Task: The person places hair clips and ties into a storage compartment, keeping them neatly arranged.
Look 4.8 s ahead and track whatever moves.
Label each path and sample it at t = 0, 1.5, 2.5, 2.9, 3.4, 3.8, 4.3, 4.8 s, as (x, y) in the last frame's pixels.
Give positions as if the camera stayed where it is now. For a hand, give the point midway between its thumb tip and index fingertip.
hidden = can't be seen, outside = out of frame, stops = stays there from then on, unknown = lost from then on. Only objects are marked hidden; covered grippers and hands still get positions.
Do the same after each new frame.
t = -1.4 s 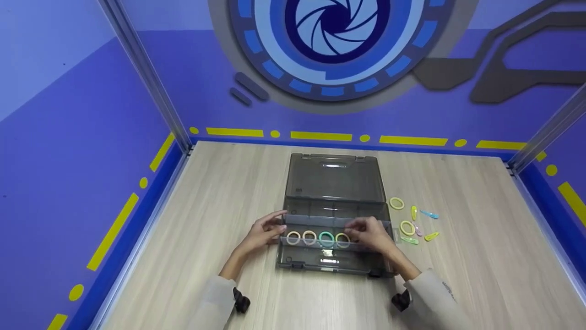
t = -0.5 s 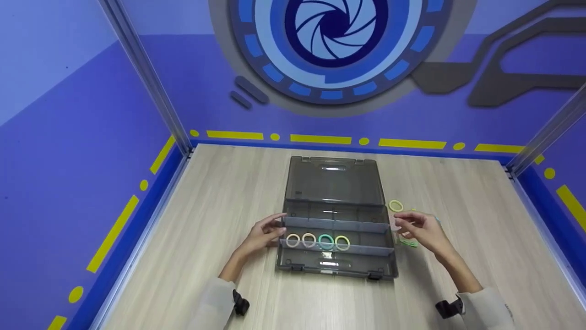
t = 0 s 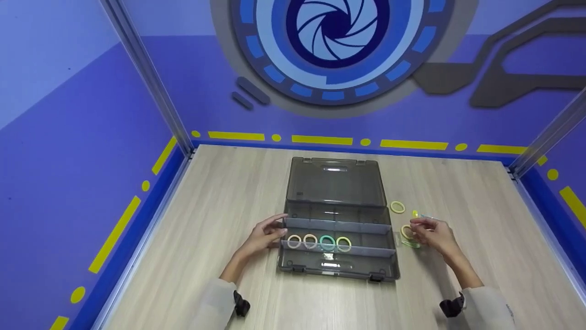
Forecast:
yellow hair tie: (407, 231) (414, 237) (413, 231) (398, 231) (374, 233) (366, 236) (362, 241) (361, 245)
right hand: (414, 228) (420, 236) (418, 230) (403, 229) (379, 233) (372, 237) (369, 242) (368, 244)

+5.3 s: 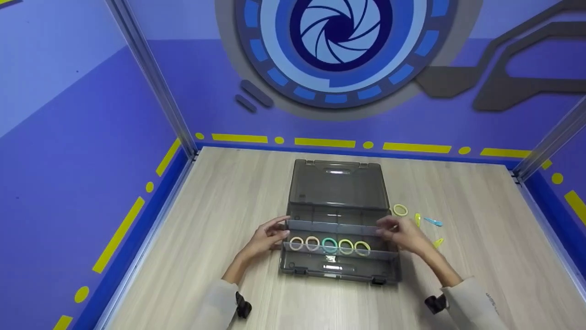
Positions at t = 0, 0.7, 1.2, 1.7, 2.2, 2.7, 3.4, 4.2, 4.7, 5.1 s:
yellow hair tie: (400, 210) (400, 210) (399, 210) (400, 215) (403, 217) (406, 220) (411, 226) (389, 238) (382, 242) (379, 245)
right hand: (380, 231) (410, 211) (407, 213) (406, 215) (409, 219) (414, 223) (417, 224) (396, 237) (388, 241) (384, 243)

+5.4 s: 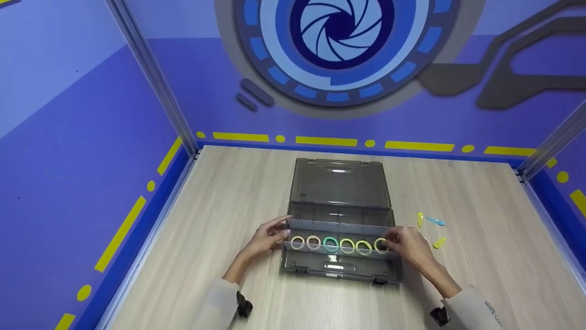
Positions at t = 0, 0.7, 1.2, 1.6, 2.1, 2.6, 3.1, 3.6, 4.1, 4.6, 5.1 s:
light green hair clip: (415, 247) (415, 247) (415, 247) (415, 247) (414, 247) (413, 247) (410, 246) (412, 244) (405, 228) (357, 240) (328, 249)
right hand: (385, 244) (386, 242) (409, 236) (416, 245) (416, 250) (414, 249) (414, 251) (418, 249) (407, 232) (361, 244) (332, 252)

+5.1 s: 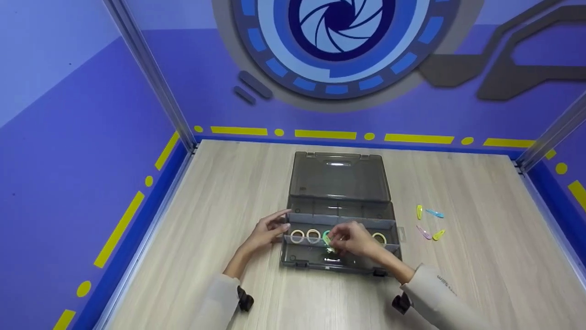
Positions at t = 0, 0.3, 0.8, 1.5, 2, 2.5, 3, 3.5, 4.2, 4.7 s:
light green hair clip: (329, 243) (323, 245) (323, 213) (306, 206) (302, 211) stops
right hand: (333, 246) (327, 247) (328, 217) (312, 208) (310, 214) (311, 212) (326, 201) (376, 195) (431, 212) (442, 223)

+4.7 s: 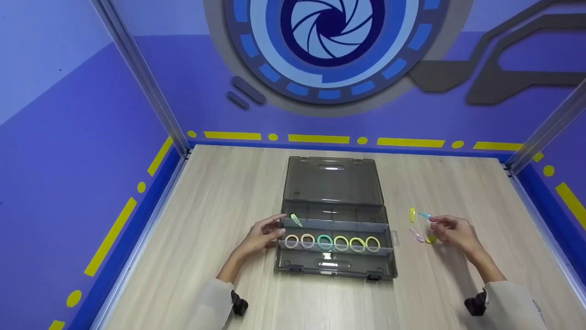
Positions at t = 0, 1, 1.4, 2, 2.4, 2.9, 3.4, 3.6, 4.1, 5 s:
yellow hair clip: (430, 239) (430, 236) (429, 235) (426, 229) (407, 210) (366, 202) (331, 200) (320, 204) (309, 215) (312, 219)
right hand: (435, 226) (434, 240) (433, 240) (428, 231) (410, 214) (369, 205) (337, 203) (326, 208) (316, 218) (319, 219)

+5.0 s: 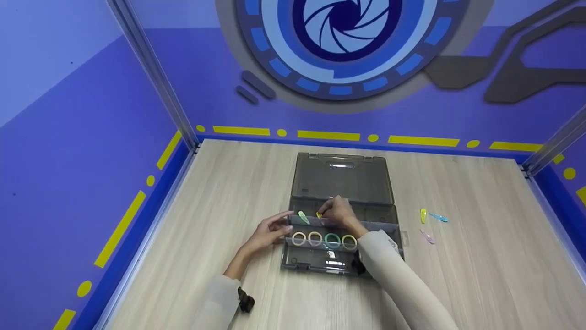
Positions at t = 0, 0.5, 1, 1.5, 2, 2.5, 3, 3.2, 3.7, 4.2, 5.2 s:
yellow hair clip: (423, 215) (423, 215) (423, 215) (423, 215) (423, 215) (423, 215) (423, 215) (423, 214) (423, 216) (424, 212) (380, 202)
right hand: (327, 217) (328, 218) (328, 215) (349, 204) (418, 202) (432, 220) (427, 218) (427, 218) (427, 221) (427, 216) (384, 202)

